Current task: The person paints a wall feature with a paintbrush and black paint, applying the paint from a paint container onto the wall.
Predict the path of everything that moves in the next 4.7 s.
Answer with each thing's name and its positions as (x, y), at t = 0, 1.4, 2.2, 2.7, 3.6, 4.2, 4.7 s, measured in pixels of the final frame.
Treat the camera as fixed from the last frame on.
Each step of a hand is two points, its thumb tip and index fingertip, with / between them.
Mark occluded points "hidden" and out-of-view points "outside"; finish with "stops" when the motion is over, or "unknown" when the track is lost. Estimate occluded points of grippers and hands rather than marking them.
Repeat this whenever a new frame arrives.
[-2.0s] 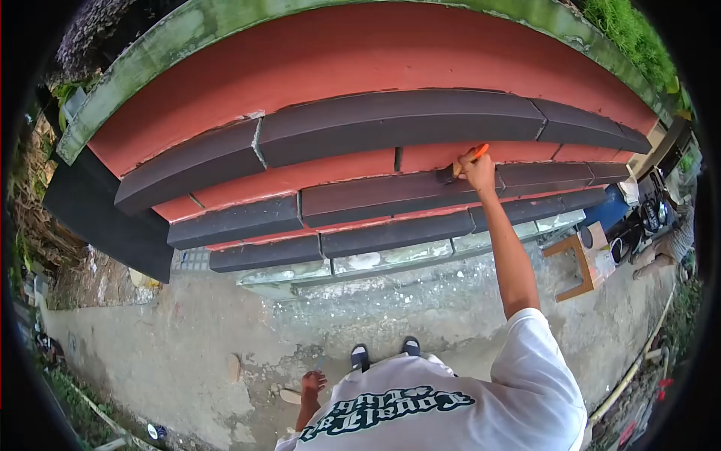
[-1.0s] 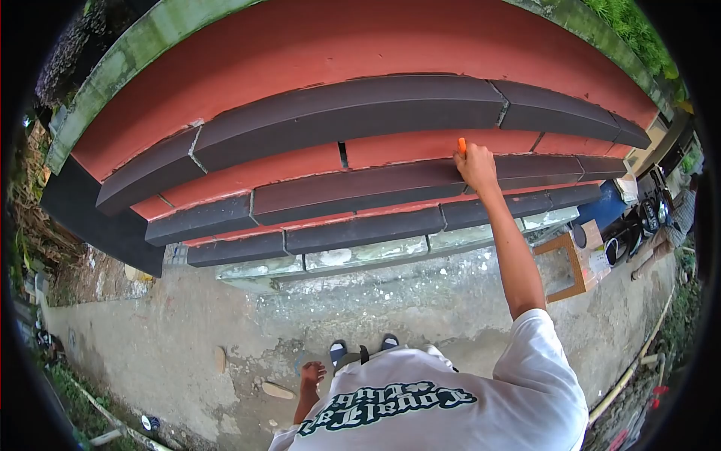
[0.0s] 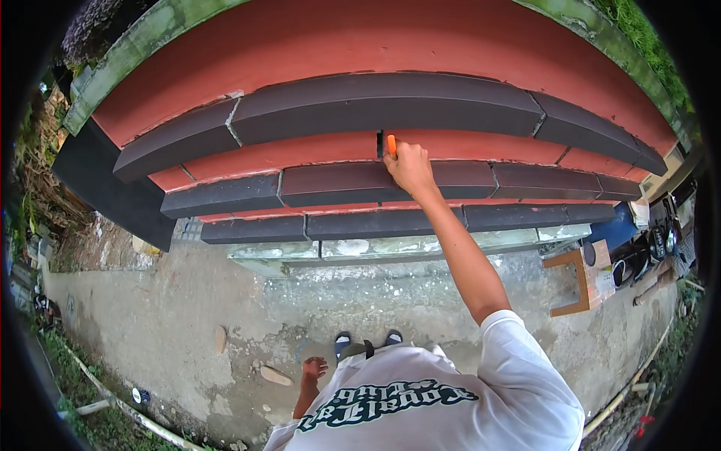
paintbrush with orange handle: (391, 153) (276, 189) (488, 339) (575, 378) (646, 325) (636, 280) (618, 272)
left hand: (319, 358)/(323, 357) (264, 351)/(268, 351) (321, 340)/(322, 340) (436, 330)/(435, 332) (582, 284)/(581, 287) (574, 326)/(571, 329) (574, 337)/(571, 342)
right hand: (388, 153)/(397, 157) (270, 183)/(279, 191) (500, 343)/(496, 341) (580, 381)/(577, 380) (648, 328)/(647, 329) (637, 279)/(637, 280) (618, 272)/(618, 269)

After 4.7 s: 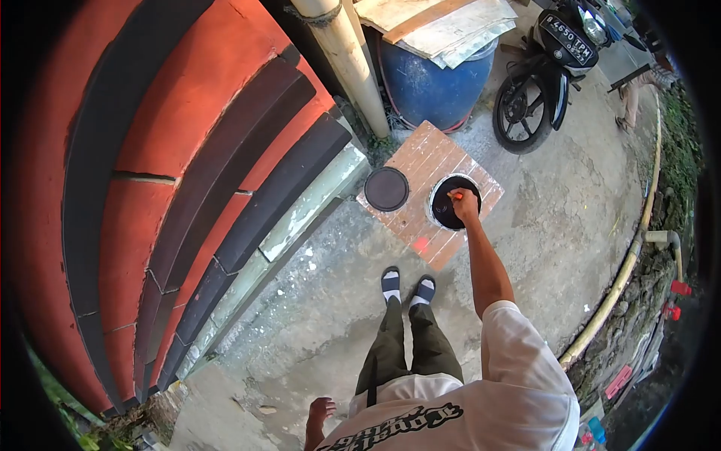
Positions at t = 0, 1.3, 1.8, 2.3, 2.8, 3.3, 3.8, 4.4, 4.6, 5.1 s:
paintbrush with orange handle: (456, 197) (497, 232) (380, 289) (234, 416) (198, 445) (169, 417) (154, 399) (151, 407) (149, 402) (151, 395)
left hand: (325, 398)/(331, 398) (310, 358)/(314, 355) (351, 407)/(355, 402) (378, 430)/(381, 426) outside/(344, 450) outside outside (231, 441)/(233, 439) (229, 438)/(231, 436) (228, 433)/(231, 432)
right hand: (455, 197)/(453, 191) (511, 240)/(501, 233) (406, 301)/(383, 287) (245, 425)/(235, 411) (201, 450)/(196, 441) (170, 420)/(168, 416) (157, 401)/(153, 398) (154, 409)/(151, 407) (152, 404)/(150, 403) (154, 397)/(151, 395)

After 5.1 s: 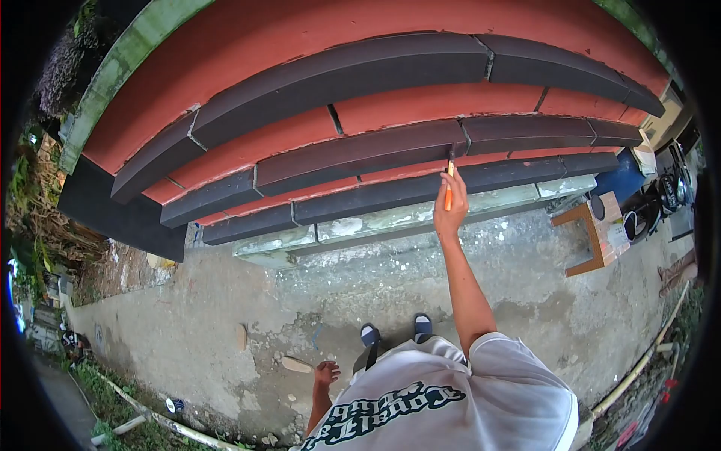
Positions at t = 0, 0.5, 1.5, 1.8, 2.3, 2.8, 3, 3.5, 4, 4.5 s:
paintbrush with orange handle: (451, 175) (434, 179) (476, 183) (449, 184) (459, 181) (359, 200) (346, 200) (386, 192) (333, 204) (295, 210)
left hand: (332, 362)/(334, 362) (346, 358)/(348, 357) (350, 359)/(353, 358) (349, 359)/(352, 358) (344, 363)/(348, 363) (323, 367)/(327, 366) (314, 370)/(319, 369) (291, 357)/(295, 357) (285, 367)/(290, 366) (280, 365)/(284, 365)
right hand: (446, 183)/(445, 174) (433, 190)/(431, 182) (473, 191)/(470, 184) (446, 193)/(443, 185) (459, 190)/(456, 182) (360, 211)/(356, 204) (347, 211)/(342, 203) (383, 201)/(381, 193) (334, 212)/(330, 204) (295, 217)/(293, 211)

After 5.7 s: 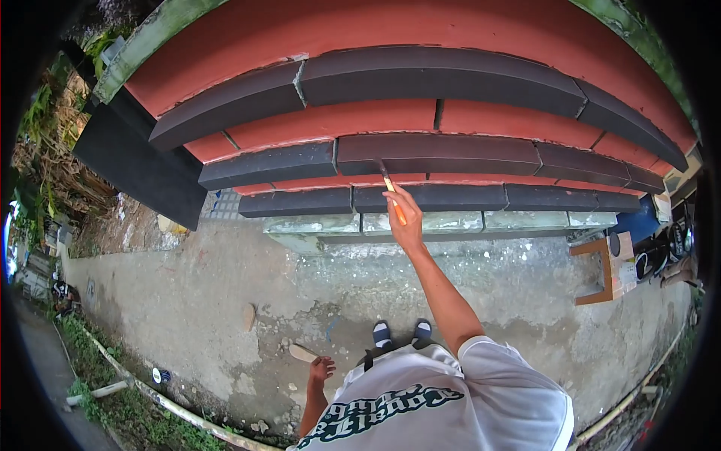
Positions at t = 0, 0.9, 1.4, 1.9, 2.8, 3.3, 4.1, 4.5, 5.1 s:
paintbrush with orange handle: (391, 189) (505, 189) (534, 196) (509, 193) (388, 193) (336, 199) (323, 200) (377, 200) (392, 201)
left hand: (326, 359)/(330, 358) (356, 345)/(357, 344) (357, 348)/(359, 347) (345, 349)/(348, 350) (302, 360)/(307, 361) (292, 352)/(297, 352) (286, 351)/(291, 350) (284, 353)/(288, 354) (283, 358)/(287, 358)
right hand: (391, 202)/(388, 193) (501, 198)/(500, 190) (531, 204)/(531, 197) (504, 200)/(505, 193) (387, 201)/(384, 193) (335, 208)/(332, 201) (323, 210)/(320, 202) (369, 209)/(368, 201) (387, 209)/(386, 201)

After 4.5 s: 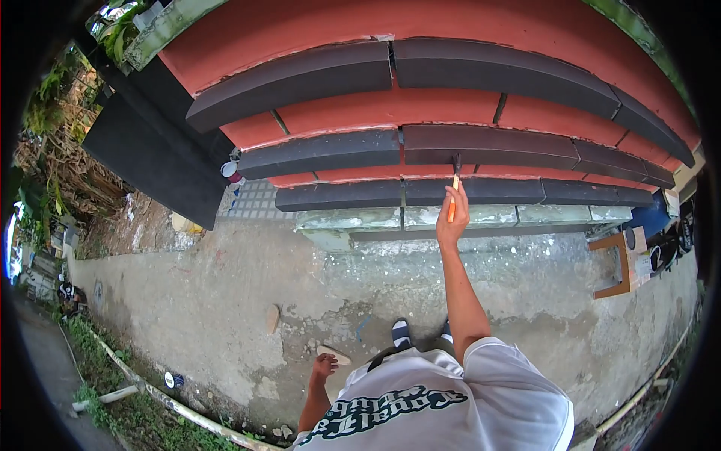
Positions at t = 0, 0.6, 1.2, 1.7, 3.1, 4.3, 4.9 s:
paintbrush with orange handle: (455, 187) (466, 189) (464, 189) (415, 185) (462, 187) (546, 174) (530, 177)
left hand: (331, 355)/(334, 355) (330, 359)/(334, 360) (329, 359)/(333, 359) (330, 352)/(334, 351) (330, 358)/(335, 358) (386, 346)/(388, 345) (416, 347)/(417, 345)
right hand: (447, 196)/(446, 188) (461, 196)/(461, 189) (460, 196)/(460, 190) (413, 196)/(410, 188) (458, 194)/(454, 190) (541, 181)/(541, 176) (530, 189)/(529, 183)

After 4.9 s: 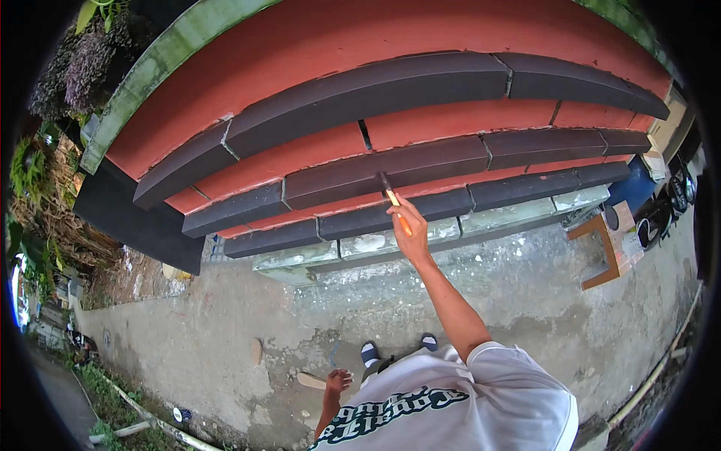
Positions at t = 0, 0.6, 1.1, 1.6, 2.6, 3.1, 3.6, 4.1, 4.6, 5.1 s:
paintbrush with orange handle: (394, 202) (445, 194) (491, 195) (419, 211) (387, 215) (443, 200) (392, 204) (375, 204) (283, 232) (340, 216)
left hand: (344, 371)/(347, 370) (357, 364)/(360, 362) (356, 368)/(360, 366) (353, 364)/(356, 362) (345, 370)/(348, 369) (336, 372)/(340, 372) (321, 375)/(325, 375) (303, 367)/(307, 366) (290, 380)/(295, 380) (290, 370)/(295, 369)
right hand: (397, 214)/(393, 209) (442, 206)/(440, 201) (488, 203)/(486, 198) (421, 223)/(417, 219) (390, 229)/(385, 225) (440, 210)/(437, 204) (392, 214)/(388, 209) (375, 213)/(371, 208) (287, 240)/(283, 236) (339, 225)/(337, 220)

